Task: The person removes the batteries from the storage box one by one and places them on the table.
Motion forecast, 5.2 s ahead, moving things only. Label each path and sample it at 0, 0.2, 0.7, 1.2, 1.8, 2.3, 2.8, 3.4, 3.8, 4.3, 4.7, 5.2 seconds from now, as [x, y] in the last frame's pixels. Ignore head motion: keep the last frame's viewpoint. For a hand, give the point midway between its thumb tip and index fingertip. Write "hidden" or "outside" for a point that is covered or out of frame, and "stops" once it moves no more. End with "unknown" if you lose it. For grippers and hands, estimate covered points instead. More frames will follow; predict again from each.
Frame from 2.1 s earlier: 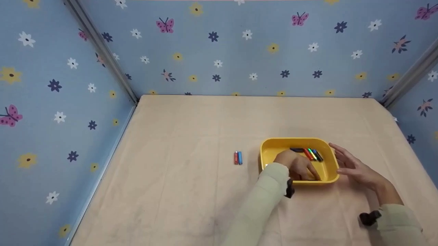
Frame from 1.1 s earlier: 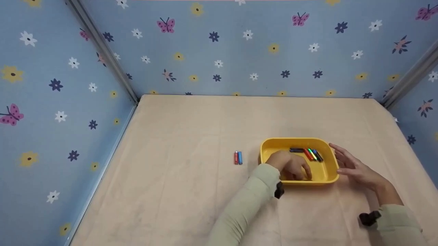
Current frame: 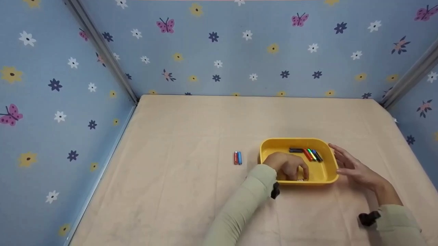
black and gold battery: [300, 180] [301, 180] [304, 166] [304, 160] [296, 149] [288, 145] [280, 143] [257, 138] [241, 138] [235, 145] [231, 152] [231, 158]
left hand: [294, 177] [294, 177] [298, 164] [298, 157] [291, 148] [283, 144] [274, 141] [252, 136] [236, 135] [230, 143] [226, 151] [226, 156]

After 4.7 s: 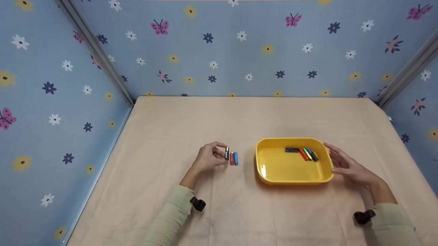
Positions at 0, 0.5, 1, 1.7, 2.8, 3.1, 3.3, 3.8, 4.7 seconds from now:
left hand: [222, 152] [222, 157] [223, 156] [223, 154] [231, 140] [241, 140] [248, 140] [265, 144] [286, 146]

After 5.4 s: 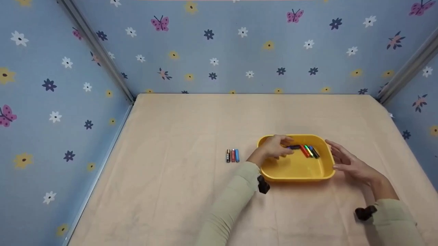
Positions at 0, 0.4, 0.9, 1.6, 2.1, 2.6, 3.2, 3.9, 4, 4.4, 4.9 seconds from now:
left hand: [288, 143] [288, 145] [292, 149] [291, 151] [292, 150] [292, 152] [292, 151] [292, 153] [292, 153] [294, 151] [296, 150]

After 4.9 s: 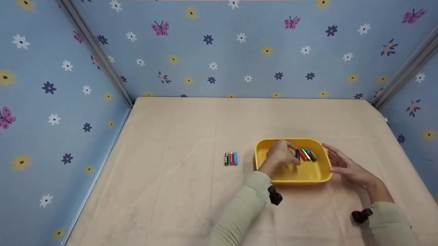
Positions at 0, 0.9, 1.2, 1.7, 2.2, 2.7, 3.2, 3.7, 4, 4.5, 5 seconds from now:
dark blue battery: [297, 155] [291, 153] [288, 151] [276, 146] [263, 144] [248, 146] [234, 145] [224, 144] [222, 149] [221, 157] [222, 158]
left hand: [294, 154] [288, 152] [285, 149] [272, 145] [260, 143] [244, 145] [230, 143] [220, 143] [218, 147] [217, 155] [218, 156]

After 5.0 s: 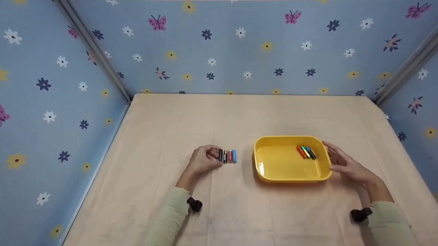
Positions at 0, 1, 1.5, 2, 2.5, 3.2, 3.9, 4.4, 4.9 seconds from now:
left hand: [217, 154] [216, 154] [215, 154] [216, 145] [224, 142] [243, 144] [269, 147] [277, 146] [286, 147]

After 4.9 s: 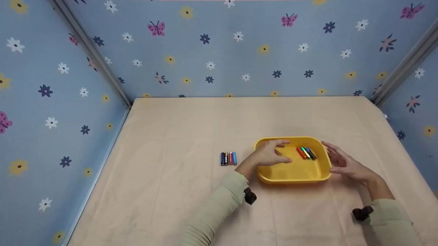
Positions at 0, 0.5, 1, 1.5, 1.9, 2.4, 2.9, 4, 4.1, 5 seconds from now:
left hand: [286, 148] [290, 147] [291, 148] [296, 149] [296, 149] [298, 150] [299, 151] [302, 155] stops

